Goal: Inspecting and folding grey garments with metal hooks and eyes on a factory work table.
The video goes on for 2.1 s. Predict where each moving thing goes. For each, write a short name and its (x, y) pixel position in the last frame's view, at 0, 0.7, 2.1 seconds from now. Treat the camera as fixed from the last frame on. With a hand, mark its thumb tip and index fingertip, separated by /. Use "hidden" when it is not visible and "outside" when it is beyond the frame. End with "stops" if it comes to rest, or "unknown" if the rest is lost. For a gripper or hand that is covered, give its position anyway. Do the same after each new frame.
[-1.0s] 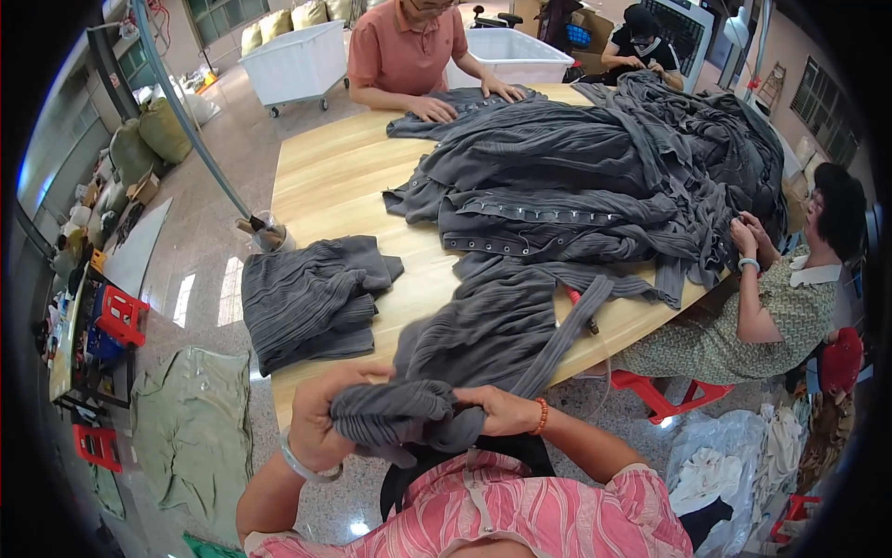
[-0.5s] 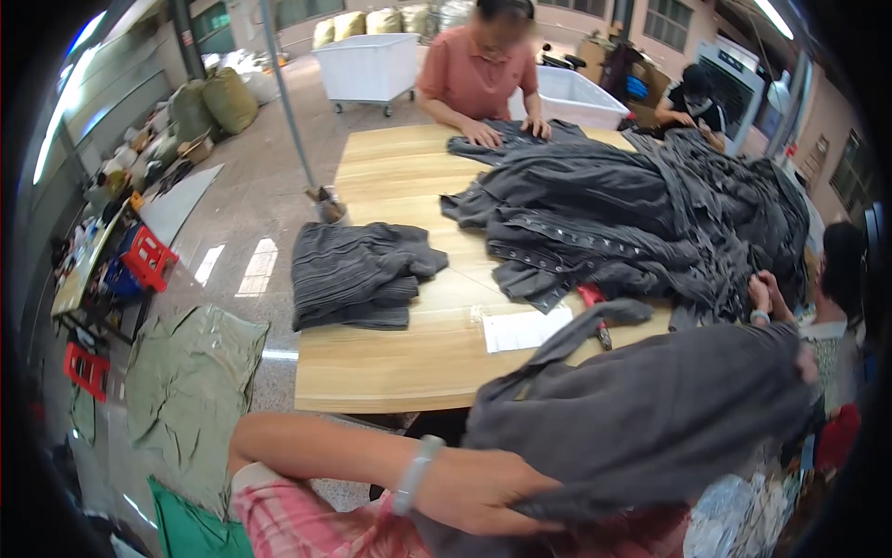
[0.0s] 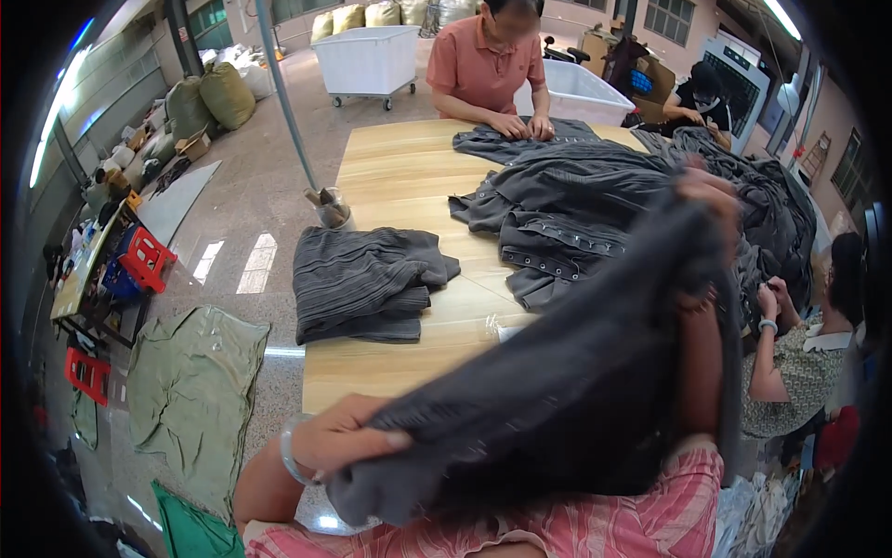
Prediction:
grey ribbed hook-and-eye garment: (571, 384) (464, 347) (439, 338)
left hand: (399, 445)/(429, 423) (307, 356)/(311, 353) (345, 340)/(325, 316)
right hand: (674, 196)/(686, 184) (558, 206)/(550, 204) (528, 320)/(521, 296)

